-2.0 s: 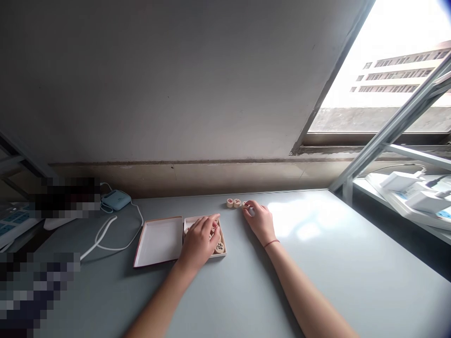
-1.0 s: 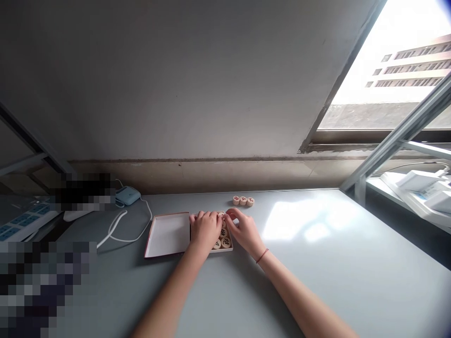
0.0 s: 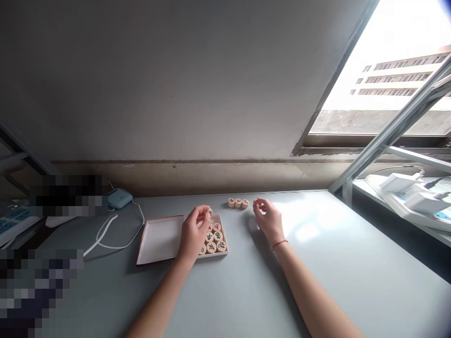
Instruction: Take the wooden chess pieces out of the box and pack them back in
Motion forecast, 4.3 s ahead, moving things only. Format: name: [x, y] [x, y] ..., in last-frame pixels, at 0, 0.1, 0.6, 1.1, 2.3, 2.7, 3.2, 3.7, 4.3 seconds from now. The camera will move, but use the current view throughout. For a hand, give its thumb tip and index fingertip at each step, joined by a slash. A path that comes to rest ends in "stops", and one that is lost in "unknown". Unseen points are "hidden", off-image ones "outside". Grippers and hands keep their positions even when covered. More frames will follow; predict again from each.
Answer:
round wooden chess piece, red character: [209, 212] [210, 214] [212, 215] [216, 218] [252, 204] stops
left hand: [208, 215]/[209, 212] [208, 215]/[210, 213] [211, 217]/[213, 215] [217, 220]/[215, 214] [211, 218]/[212, 213] [212, 219]/[212, 213] [212, 219]/[213, 215] [213, 219]/[215, 216] [191, 224]/[192, 231]
right hand: [255, 204]/[253, 205] [255, 206]/[253, 206] [254, 209]/[253, 208] [220, 227]/[213, 220] [254, 213]/[246, 209] [254, 213]/[246, 210] [257, 211]/[252, 205] [255, 208]/[254, 205] [229, 217]/[227, 212]

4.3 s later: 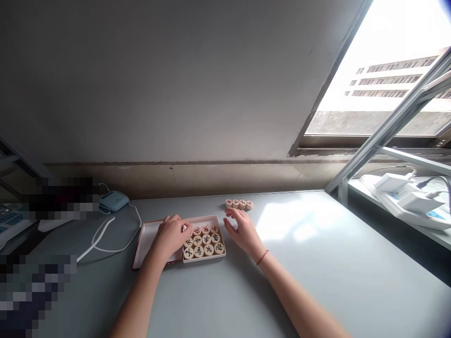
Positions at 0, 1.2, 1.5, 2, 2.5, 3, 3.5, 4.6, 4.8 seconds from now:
round wooden chess piece, red character: hidden hidden [187, 229] [207, 224] [230, 212] stops
left hand: [189, 226]/[189, 234] [186, 226]/[187, 235] [188, 231]/[189, 234] [208, 223]/[207, 225] [198, 218]/[198, 222] [195, 219]/[196, 223] [199, 228]/[197, 234] [192, 226]/[194, 233] [195, 228]/[197, 234]
right hand: [227, 219]/[224, 214] [232, 218]/[229, 216] [232, 218]/[229, 215] [210, 234]/[204, 225] [233, 216]/[231, 215] [234, 217]/[231, 215] [223, 222]/[220, 217] [242, 217]/[241, 220] [239, 214]/[237, 214]

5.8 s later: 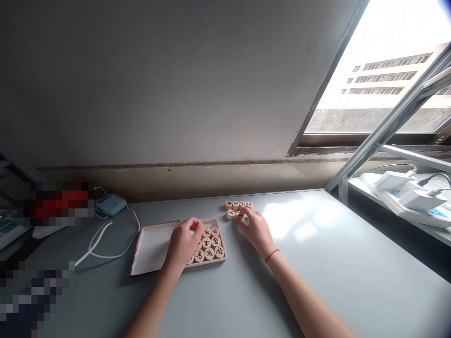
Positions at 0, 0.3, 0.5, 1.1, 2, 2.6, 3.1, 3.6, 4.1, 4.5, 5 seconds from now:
round wooden chess piece, red character: hidden hidden hidden hidden hidden [207, 227] [247, 214] [244, 216] [244, 216] [244, 216] hidden
round wooden chess piece, red character: hidden hidden hidden hidden hidden hidden [205, 219] [215, 226] [249, 211] [244, 211] [244, 212]
left hand: [202, 223]/[202, 231] [202, 223]/[202, 230] [203, 224]/[203, 231] [203, 224]/[203, 233] [196, 225]/[198, 229] [208, 226]/[206, 229] [208, 222]/[206, 217] [212, 231]/[215, 222] [212, 231]/[215, 221] [209, 230]/[213, 227] [210, 232]/[212, 234]
right hand: [241, 216]/[240, 217] [241, 217]/[239, 215] [240, 215]/[239, 214] [234, 216]/[237, 209] [238, 215]/[238, 211] [220, 230]/[219, 218] [247, 214]/[245, 213] [215, 234]/[216, 227] [251, 216]/[251, 217] [248, 219]/[245, 215] [226, 231]/[221, 232]

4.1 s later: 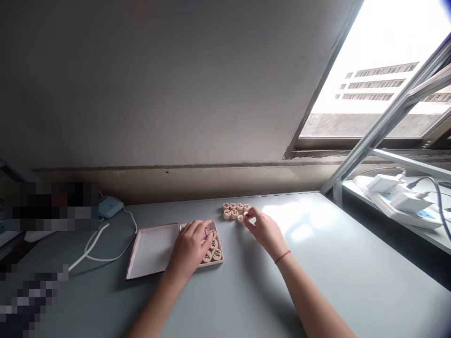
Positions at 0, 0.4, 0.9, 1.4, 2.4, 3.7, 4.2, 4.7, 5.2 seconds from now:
round wooden chess piece, red character: hidden hidden hidden [214, 229] [252, 221] [249, 219] hidden hidden hidden
round wooden chess piece, red character: hidden hidden hidden hidden [215, 230] [249, 215] stops
left hand: [209, 234]/[213, 224] [206, 233]/[210, 230] [207, 235]/[209, 237] [211, 231]/[212, 233] [215, 237]/[218, 228] [205, 232]/[211, 222] [184, 242]/[188, 247] [185, 243]/[185, 246] [202, 239]/[200, 239]
right hand: [247, 219]/[248, 220] [245, 222]/[242, 218] [223, 235]/[218, 235] [220, 239]/[217, 231] [218, 233]/[218, 231] [251, 217]/[250, 214] [214, 236]/[218, 247] [215, 236]/[215, 241] [215, 236]/[212, 231]

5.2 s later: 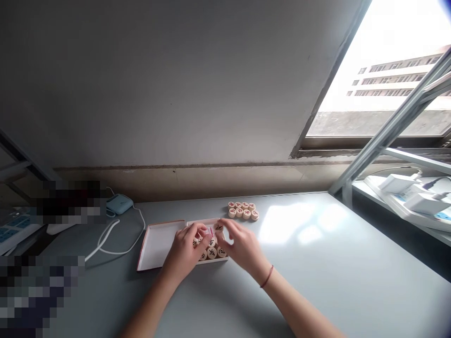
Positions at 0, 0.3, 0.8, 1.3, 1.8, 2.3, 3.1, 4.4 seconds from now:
round wooden chess piece, black character: [219, 228] [233, 222] [232, 222] [232, 222] [232, 222] [232, 222] [232, 222] hidden
round wooden chess piece, black character: hidden hidden hidden hidden hidden [197, 230] [233, 219] [233, 218]
left hand: [208, 234]/[206, 234] [195, 231]/[197, 236] [195, 231]/[196, 234] [194, 231]/[196, 236] [190, 236]/[193, 242] [199, 232]/[198, 231] [201, 231]/[202, 227] [206, 234]/[206, 231]
right hand: [221, 232]/[218, 227] [234, 225]/[234, 225] [258, 219]/[258, 210] [251, 217]/[254, 212] [244, 217]/[244, 211] [225, 231]/[220, 223] [239, 220]/[235, 221] [216, 241]/[211, 234]

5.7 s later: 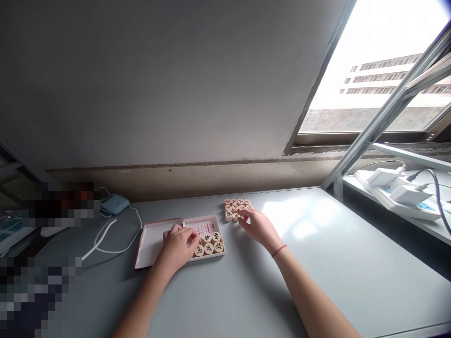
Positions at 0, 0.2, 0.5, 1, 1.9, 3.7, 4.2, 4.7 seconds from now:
round wooden chess piece, black character: hidden [195, 231] [208, 231] [236, 214] stops
round wooden chess piece, black character: hidden hidden hidden hidden [210, 237] [242, 220] stops
left hand: [197, 238]/[197, 242] [198, 232]/[198, 234] [206, 233]/[207, 233] [202, 232]/[204, 233] [206, 239]/[213, 236] [207, 236]/[210, 238] [204, 231]/[208, 232] [209, 231]/[210, 230]
right hand: [241, 218]/[238, 219] [228, 223]/[225, 220] [211, 236]/[209, 234] [237, 216]/[237, 218] [218, 233]/[217, 233] [244, 211]/[246, 213] unknown

